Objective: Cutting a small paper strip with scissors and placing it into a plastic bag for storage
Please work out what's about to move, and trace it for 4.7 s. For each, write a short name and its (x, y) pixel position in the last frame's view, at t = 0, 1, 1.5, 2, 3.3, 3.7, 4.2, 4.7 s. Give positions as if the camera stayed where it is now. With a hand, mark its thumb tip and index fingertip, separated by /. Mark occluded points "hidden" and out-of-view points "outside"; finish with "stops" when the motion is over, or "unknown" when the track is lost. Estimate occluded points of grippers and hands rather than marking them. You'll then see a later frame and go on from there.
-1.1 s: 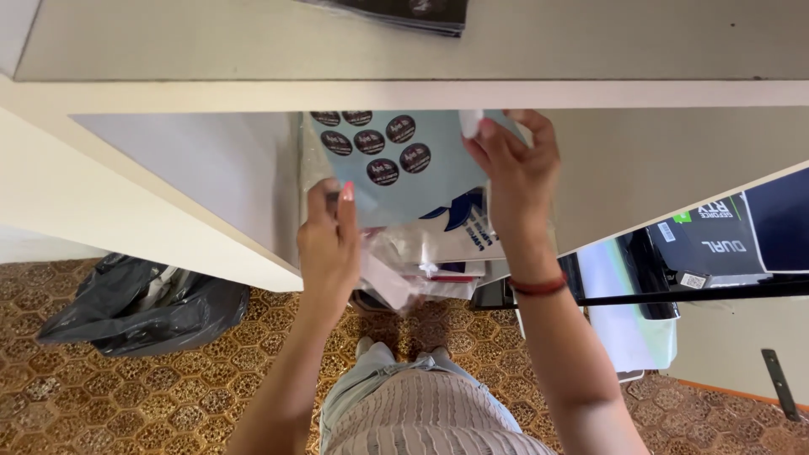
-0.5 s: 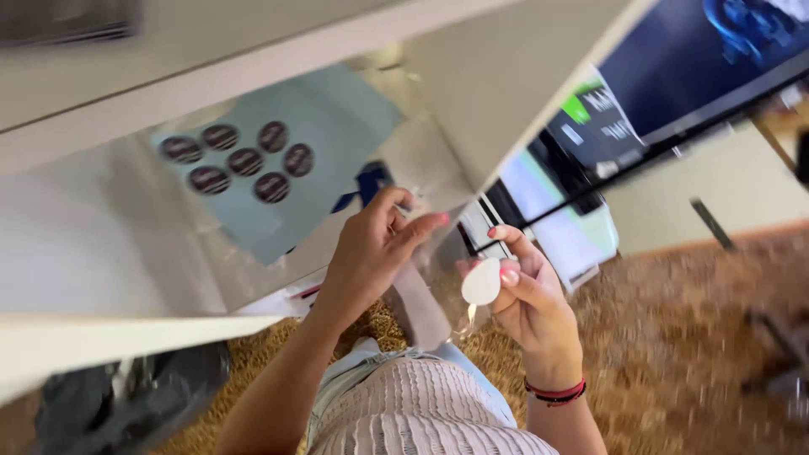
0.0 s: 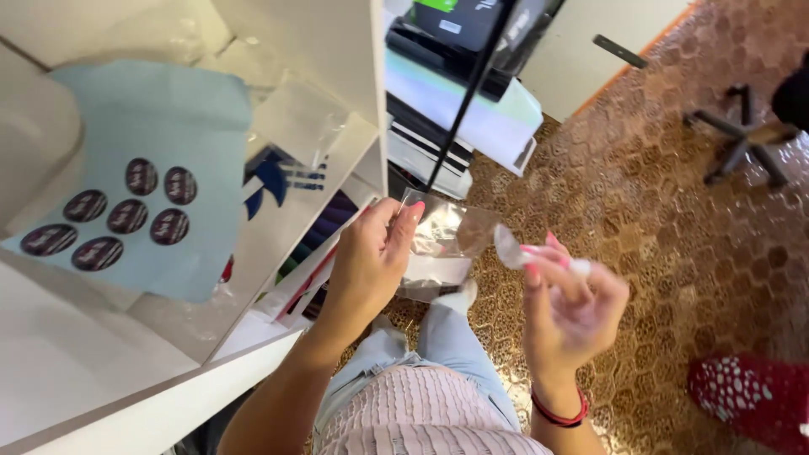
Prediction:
small clear plastic bag: (440, 246) (494, 248) (569, 231) (696, 229) hidden hidden hidden hidden
round black logo sticker: (508, 246) (490, 261) (549, 255) (712, 243) hidden hidden hidden hidden
left hand: (418, 211)/(404, 243) (483, 199)/(461, 223) (558, 215)/(538, 222) (717, 239)/(695, 200) outside (642, 99)/(633, 103) outside outside
right hand: (530, 268)/(563, 261) (520, 293)/(520, 300) (560, 260)/(620, 171) (685, 254)/(702, 207) outside outside outside outside

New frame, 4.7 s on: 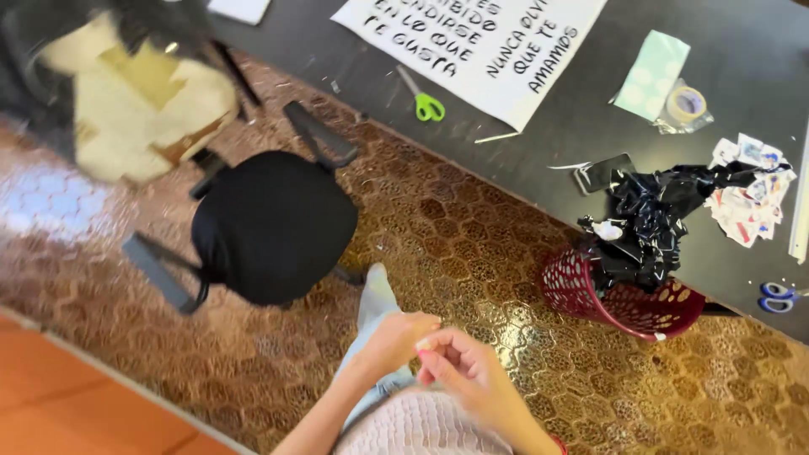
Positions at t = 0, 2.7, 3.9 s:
right hand: (427, 361)/(422, 358) (416, 190)/(414, 204) (407, 90)/(409, 79)

